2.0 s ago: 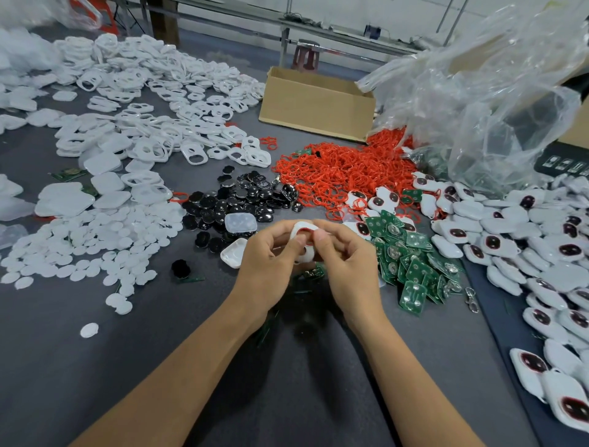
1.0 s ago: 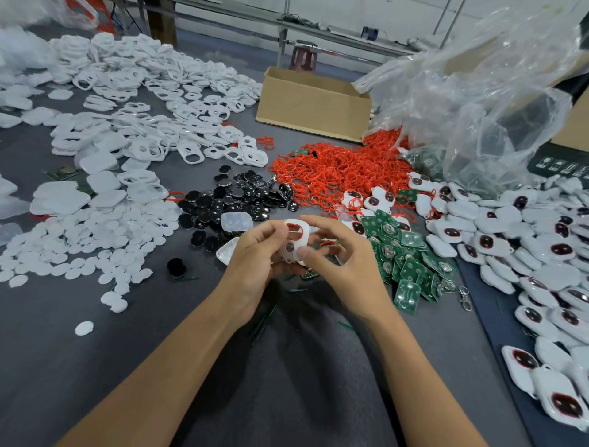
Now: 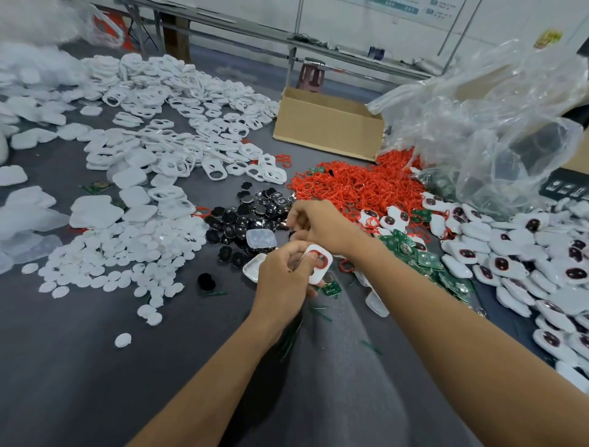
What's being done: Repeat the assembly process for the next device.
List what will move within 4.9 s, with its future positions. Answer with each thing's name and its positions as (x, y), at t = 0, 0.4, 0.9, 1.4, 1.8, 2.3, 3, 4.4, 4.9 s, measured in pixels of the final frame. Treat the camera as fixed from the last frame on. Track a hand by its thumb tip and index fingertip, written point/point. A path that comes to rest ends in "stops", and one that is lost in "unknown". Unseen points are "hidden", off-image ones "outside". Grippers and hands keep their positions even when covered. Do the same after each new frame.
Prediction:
white front shell with oval window: (318, 263) (321, 262) (328, 262) (324, 262) (334, 267) (328, 259) (317, 262) hidden (317, 264)
black oval lens: hidden (350, 253) (330, 257) (327, 256) (337, 261) (326, 256) (309, 261) hidden (309, 259)
left hand: (314, 251)/(326, 253) (319, 251)/(331, 248) (328, 252)/(334, 248) (325, 253)/(330, 251) (331, 259)/(336, 258) (334, 256)/(341, 258) (310, 261)/(319, 258) unknown
right hand: (297, 236)/(292, 228) (354, 255)/(354, 249) (338, 263)/(342, 258) (329, 264)/(330, 258) (345, 263)/(328, 256) (328, 270)/(324, 263) (382, 273)/(368, 249) (225, 241)/(202, 244) (199, 252)/(189, 248)

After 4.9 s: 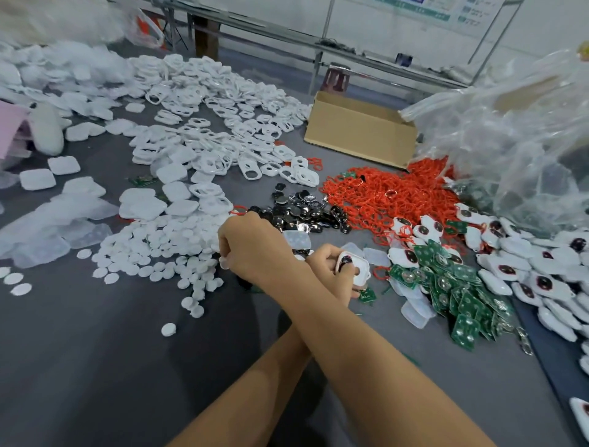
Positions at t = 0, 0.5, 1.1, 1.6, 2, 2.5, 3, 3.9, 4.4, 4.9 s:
white front shell with oval window: (353, 269) (349, 265) (350, 266) (348, 265) (343, 263) (342, 265) (348, 264) (344, 258) (345, 259) (353, 263)
black oval lens: (345, 264) (342, 260) (343, 261) (341, 260) (337, 259) (338, 260) (341, 261) (336, 256) (337, 257) (345, 263)
green circuit board: hidden hidden hidden hidden hidden hidden hidden (415, 275) (415, 275) (393, 254)
left hand: (347, 261)/(348, 256) (339, 260)/(346, 257) (349, 260)/(347, 258) (347, 262)/(347, 257) (344, 260)/(342, 254) (343, 261)/(341, 255) (348, 260)/(349, 253) (342, 259)/(346, 252) (344, 267)/(343, 252) (369, 288)/(356, 252)
right hand: (238, 249)/(229, 245) (345, 224)/(334, 216) (359, 266)/(357, 252) (361, 269)/(357, 257) (357, 266)/(352, 247) (358, 269)/(351, 253) (358, 263)/(354, 268) (406, 277)/(404, 262) (399, 278)/(399, 264) (393, 256)/(390, 239)

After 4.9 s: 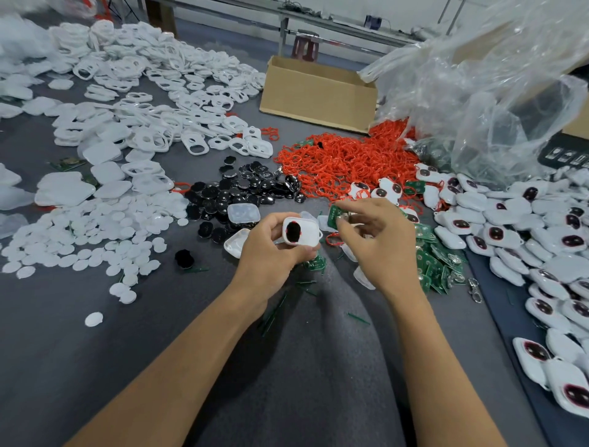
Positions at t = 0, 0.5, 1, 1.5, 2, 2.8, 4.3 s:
white front shell with oval window: (301, 231) (301, 231) (302, 229) hidden hidden (297, 225) (292, 222)
green circuit board: (341, 218) (314, 224) hidden hidden hidden hidden hidden
translucent plastic insert: (243, 213) (243, 213) (243, 213) hidden hidden (308, 223) (292, 221)
right hand: (341, 219)/(336, 202) (318, 222)/(316, 210) (355, 216)/(351, 209) (226, 217)/(237, 198) (252, 200)/(252, 197) (312, 217)/(316, 216) (331, 235)/(307, 207)

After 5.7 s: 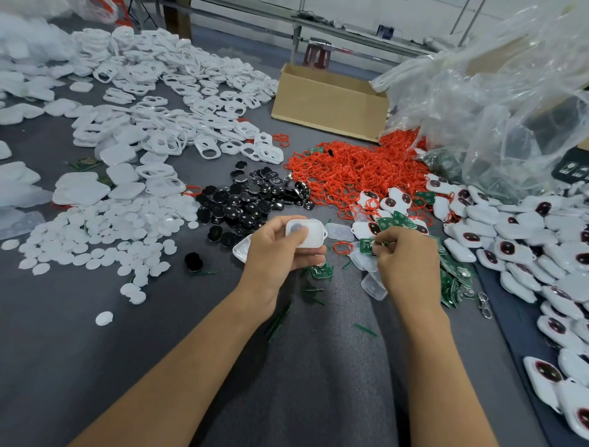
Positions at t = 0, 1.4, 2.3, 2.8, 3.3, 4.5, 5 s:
green circuit board: (371, 247) (310, 238) (309, 238) (306, 236) (307, 237) stops
left hand: (303, 231)/(310, 225) (302, 233)/(316, 227) (304, 238)/(316, 230) (299, 236)/(310, 228) (300, 238)/(311, 229) (300, 237)/(312, 229) (305, 239)/(318, 237)
right hand: (381, 246)/(374, 237) (317, 240)/(316, 230) (314, 240)/(312, 230) (377, 239)/(359, 216) (404, 260)/(407, 233) (404, 262)/(397, 228) (298, 184)/(284, 168)

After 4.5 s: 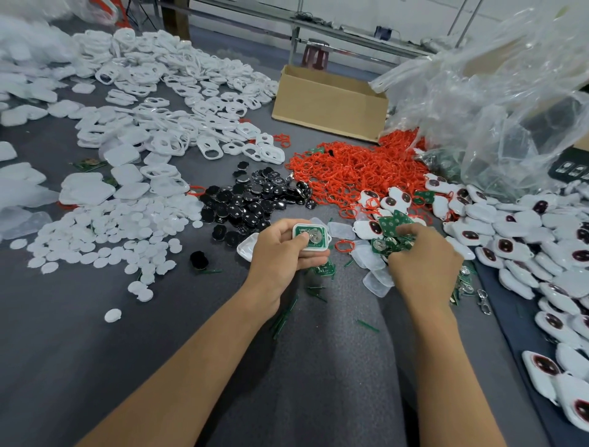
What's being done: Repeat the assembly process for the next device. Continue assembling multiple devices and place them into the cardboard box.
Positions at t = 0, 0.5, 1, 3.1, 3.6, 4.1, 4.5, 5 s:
white front shell with oval window: (311, 237) (313, 240) hidden hidden (312, 238) (312, 238) (315, 240) (322, 245)
white back cover: hidden hidden hidden hidden (345, 219) (359, 216) (351, 222) (328, 238)
right hand: (405, 259)/(399, 226) (302, 184)/(287, 167) unknown

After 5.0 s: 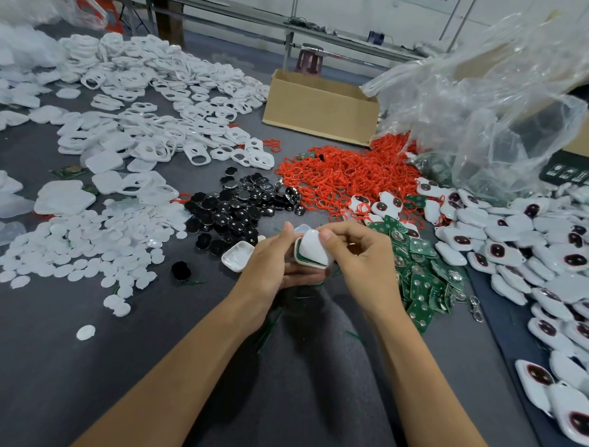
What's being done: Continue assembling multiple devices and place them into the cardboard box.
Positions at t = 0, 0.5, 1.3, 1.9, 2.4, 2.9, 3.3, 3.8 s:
white front shell with oval window: (309, 253) (311, 255) (314, 256) (321, 255) (317, 248) (315, 253) (315, 235) (312, 240)
white back cover: (315, 247) (311, 252) (314, 254) (321, 253) (317, 246) (315, 251) (316, 233) hidden
left hand: (290, 221)/(319, 239) (299, 237)/(322, 244) (314, 257)/(314, 241) (320, 253)/(322, 244) (311, 237)/(315, 236) (309, 239)/(312, 241) (302, 233)/(312, 231) (294, 220)/(323, 228)
right hand: (320, 232)/(315, 231) (313, 236)/(311, 236) (316, 251)/(320, 245) (323, 246)/(325, 242) (319, 245)/(319, 235) (315, 245)/(319, 244) (316, 241)/(324, 234) (309, 250)/(322, 225)

